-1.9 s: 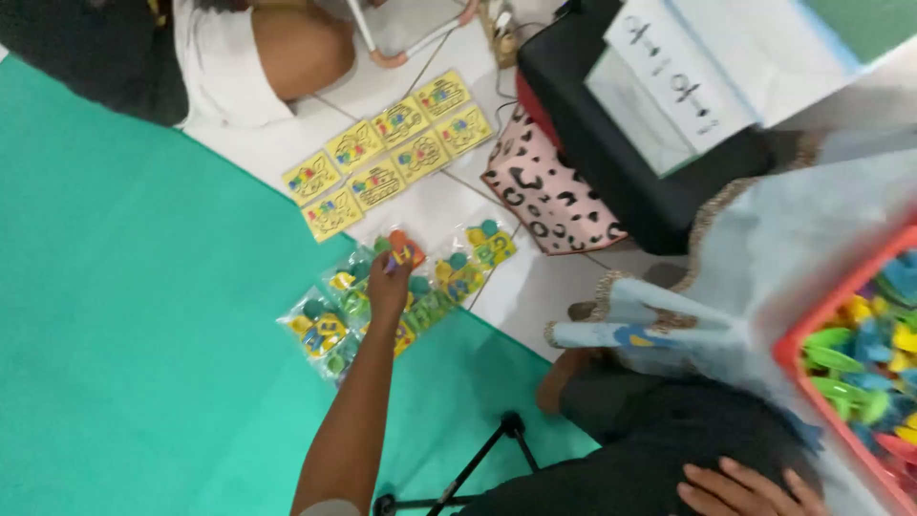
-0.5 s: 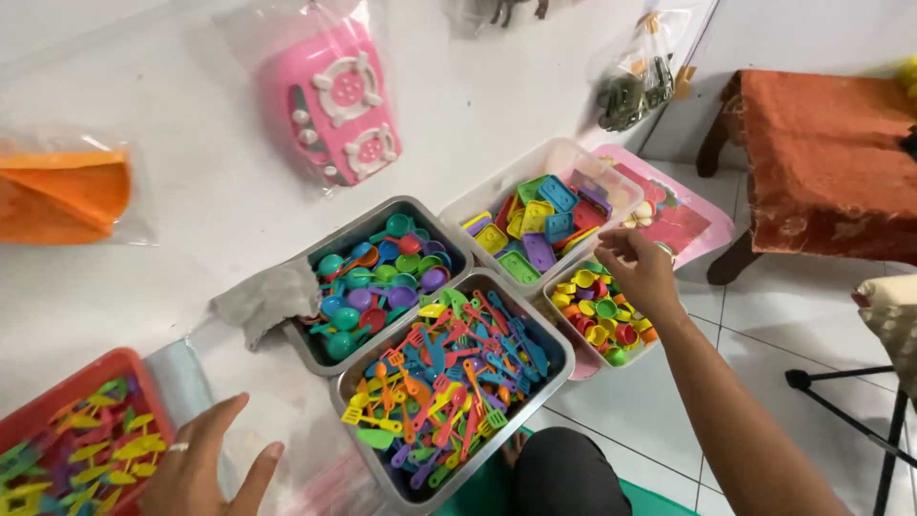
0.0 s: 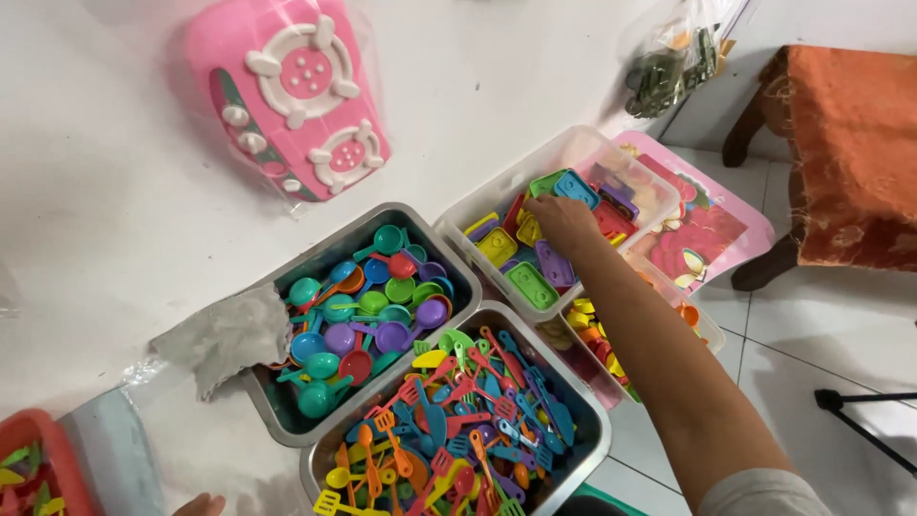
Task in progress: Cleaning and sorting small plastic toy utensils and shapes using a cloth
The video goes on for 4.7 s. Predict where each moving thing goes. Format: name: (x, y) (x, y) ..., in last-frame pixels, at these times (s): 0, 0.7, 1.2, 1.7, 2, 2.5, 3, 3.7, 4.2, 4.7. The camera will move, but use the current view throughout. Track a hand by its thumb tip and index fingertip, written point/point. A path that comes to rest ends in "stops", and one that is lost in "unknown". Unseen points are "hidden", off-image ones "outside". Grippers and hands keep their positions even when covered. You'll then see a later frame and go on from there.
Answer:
yellow toy stove with blue burners: (530, 229) (483, 252) (394, 319) (450, 294) (456, 262) (462, 262) (467, 262) (460, 268) (446, 272) (440, 278)
gray cleaning cloth: (225, 338) (225, 338) (477, 234) (501, 202) (508, 264) (540, 239) (520, 252) (516, 264) (510, 277) (511, 287)
right hand: (539, 215)/(526, 211) (503, 259)/(501, 246) (488, 270)/(476, 236) (506, 205)/(502, 203) (507, 320)/(475, 290) (526, 306)/(500, 271) (522, 323)/(488, 284) (516, 336)/(479, 299) (520, 341)/(480, 309) (514, 351)/(478, 316)

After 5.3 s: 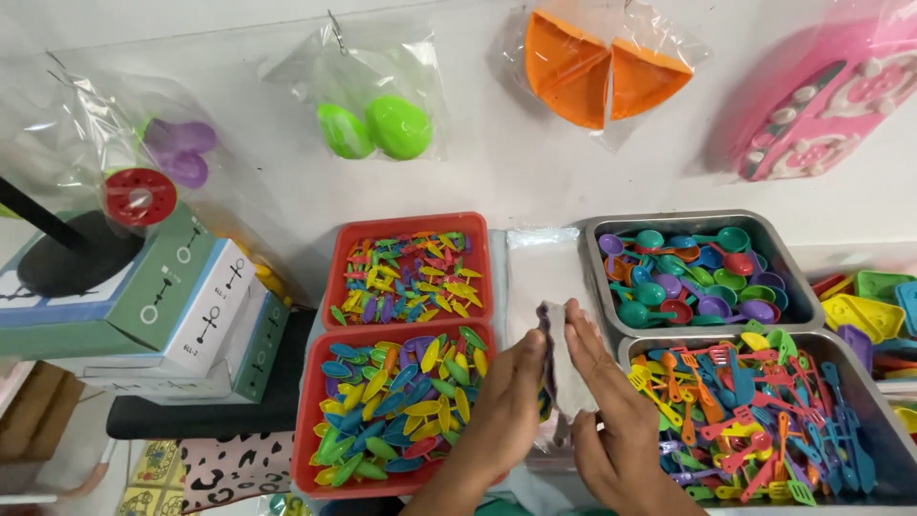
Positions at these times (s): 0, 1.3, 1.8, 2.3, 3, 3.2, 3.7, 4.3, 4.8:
yellow toy stove with blue burners: (543, 394) (511, 336) (477, 327) (518, 329) (557, 393) (533, 381) (497, 333) (543, 338) (526, 326)
gray cleaning cloth: (560, 370) (523, 379) (511, 395) (545, 385) (573, 349) (549, 356) (520, 400) (590, 378) (631, 409)
left hand: (531, 334)/(565, 360) (449, 332)/(523, 307) (420, 302)/(479, 275) (474, 309)/(541, 272) (541, 325)/(582, 334) (515, 315)/(549, 298) (456, 310)/(492, 300) (506, 328)/(544, 274) (491, 313)/(515, 260)
right hand: (580, 424)/(561, 335) (540, 430)/(516, 362) (540, 460)/(497, 378) (540, 441)/(516, 369) (566, 379)/(559, 315) (567, 412)/(542, 332) (536, 453)/(512, 388) (590, 361)/(578, 341) (632, 394)/(628, 354)

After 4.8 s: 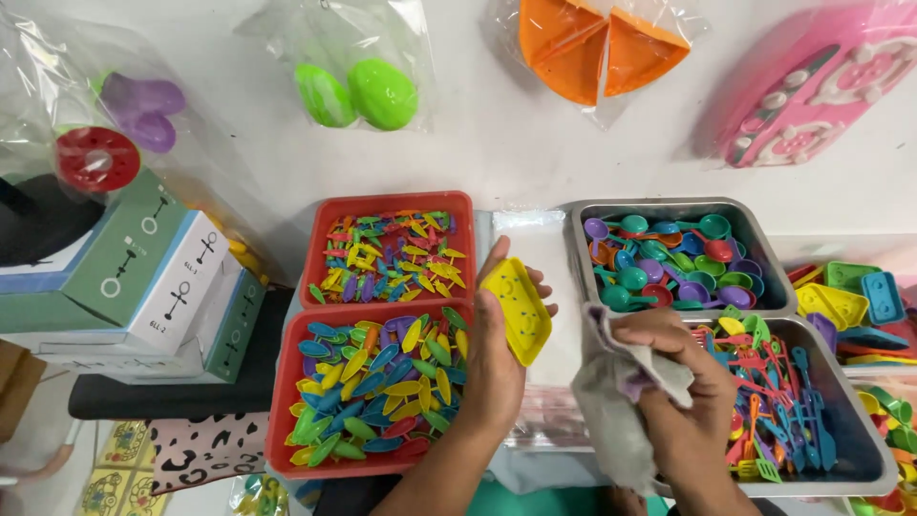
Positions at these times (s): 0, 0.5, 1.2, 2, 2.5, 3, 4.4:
yellow toy stove with blue burners: (517, 310) (561, 317) (567, 345) (558, 333) (548, 331) (546, 326) (547, 321)
gray cleaning cloth: (620, 394) (565, 367) (584, 350) (614, 355) (570, 351) (560, 365) (549, 381)
left hand: (483, 294)/(508, 242) (527, 307)/(574, 274) (554, 315)/(592, 281) (539, 310)/(575, 274) (536, 308)/(573, 273) (520, 303)/(573, 276) (523, 306)/(573, 282)
right hand: (622, 379)/(620, 340) (588, 384)/(557, 339) (593, 373)/(570, 321) (607, 354)/(599, 315) (587, 376)/(575, 328) (576, 391)/(559, 345) (563, 403)/(537, 357)

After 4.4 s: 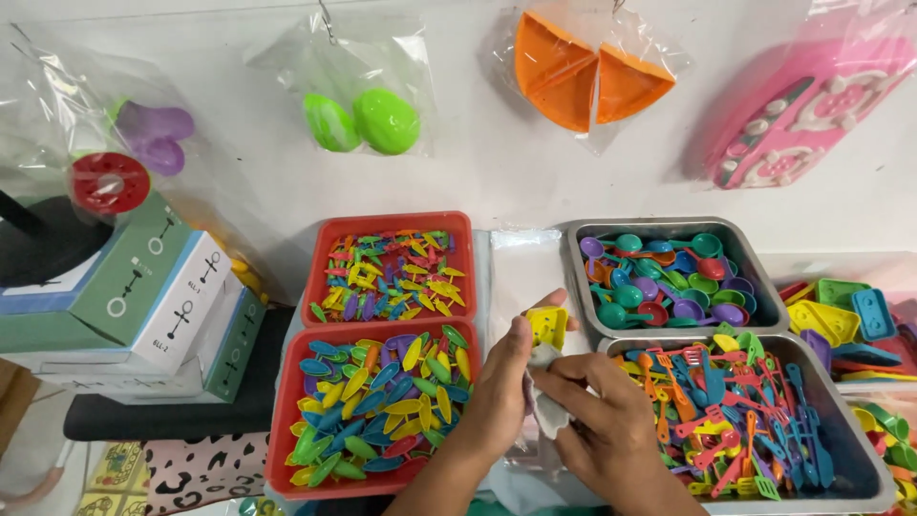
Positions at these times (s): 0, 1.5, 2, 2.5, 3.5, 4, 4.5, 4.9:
yellow toy stove with blue burners: (545, 334) (527, 342) (538, 337) (518, 335) (543, 352) (547, 355) (552, 354) (546, 325)
gray cleaning cloth: (547, 393) (584, 364) (552, 370) (558, 423) (566, 363) (563, 357) (572, 351) (544, 377)
left hand: (520, 319)/(569, 295) (496, 315)/(542, 273) (523, 321)/(563, 289) (482, 314)/(535, 272) (528, 321)/(571, 300) (533, 325)/(579, 300) (531, 323)/(579, 294) (514, 315)/(566, 287)
right hand: (561, 415)/(535, 369) (601, 398)/(567, 345) (578, 402)/(546, 358) (556, 419)/(530, 387) (581, 380)/(567, 341) (575, 384)/(558, 340) (569, 382)/(559, 347) (556, 398)/(542, 361)

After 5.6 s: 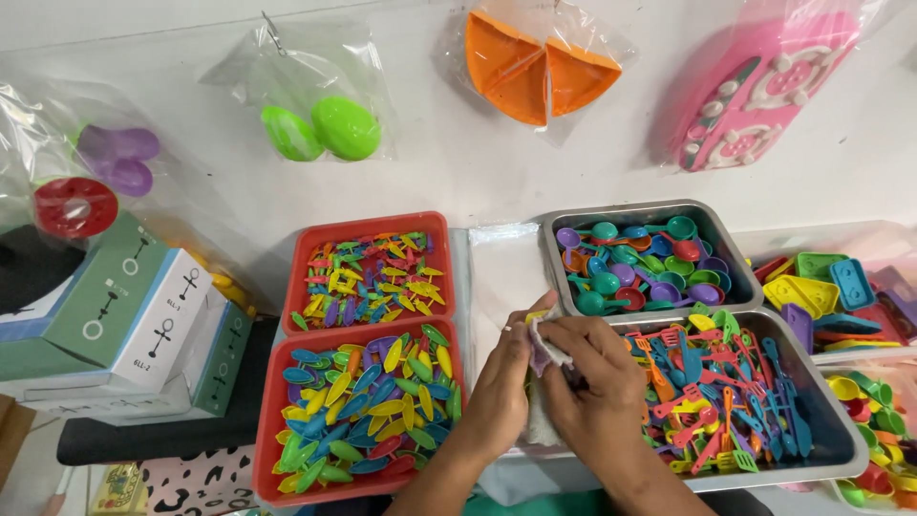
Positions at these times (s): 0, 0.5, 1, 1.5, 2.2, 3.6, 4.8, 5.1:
yellow toy stove with blue burners: (534, 331) (517, 328) (508, 326) (515, 331) (523, 343) (507, 328) (524, 355) (500, 324)
gray cleaning cloth: (546, 373) (519, 379) (527, 417) (533, 360) (546, 353) (521, 367) (572, 434) (587, 359)
left hand: (517, 324)/(558, 296) (483, 314)/(535, 283) (472, 318)/(519, 274) (489, 320)/(530, 277) (494, 318)/(542, 277) (475, 315)/(521, 273) (494, 329)/(534, 289) (495, 312)/(511, 269)
right hand: (549, 359)/(541, 326) (539, 404)/(511, 367) (528, 414)/(497, 386) (551, 388)/(526, 349) (562, 380)/(537, 338) (534, 393)/(515, 359) (549, 407)/(549, 362) (588, 330)/(576, 311)

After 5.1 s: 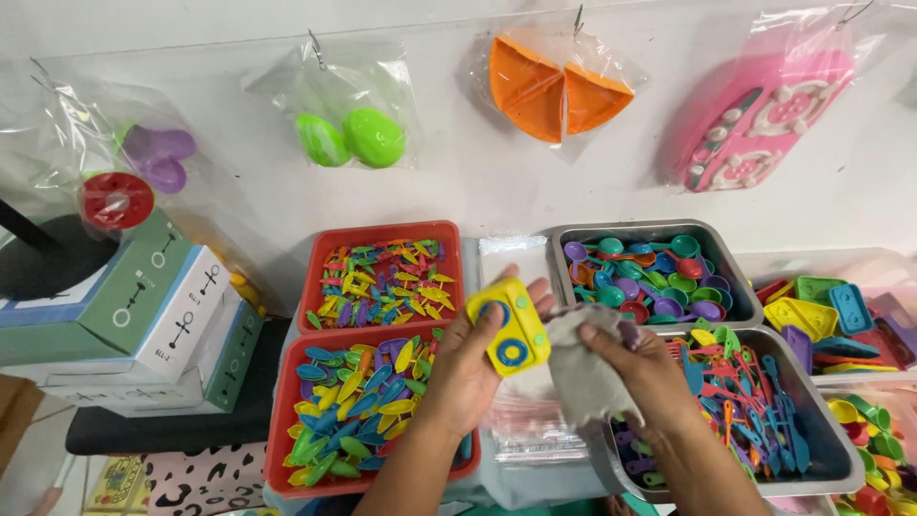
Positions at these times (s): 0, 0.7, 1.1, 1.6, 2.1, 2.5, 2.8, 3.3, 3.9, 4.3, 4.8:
yellow toy stove with blue burners: (509, 327) (516, 329) (524, 354) (509, 320) (476, 320) (474, 328) (493, 332) (531, 351) (528, 354) (474, 320) (478, 315)
gray cleaning cloth: (589, 365) (543, 344) (550, 341) (533, 367) (509, 385) (522, 381) (528, 380) (559, 354) (557, 355) (513, 370) (505, 371)
left hand: (505, 314)/(520, 275) (501, 316)/(536, 283) (505, 317)/(543, 290) (488, 314)/(521, 276) (443, 309)/(474, 262) (430, 314)/(476, 262) (450, 314)/(505, 265) (506, 327)/(542, 281) (533, 327)/(554, 300) (436, 298)/(470, 264) (427, 327)/(488, 277)
right hand: (590, 337)/(580, 320) (535, 373)/(526, 324) (550, 362)/(542, 320) (533, 389)/(527, 352) (521, 430)/(504, 382) (528, 406)/(518, 367) (531, 401)/(522, 357) (552, 364)/(549, 327) (557, 370)/(548, 328) (532, 415)/(503, 362) (501, 413)/(494, 363)

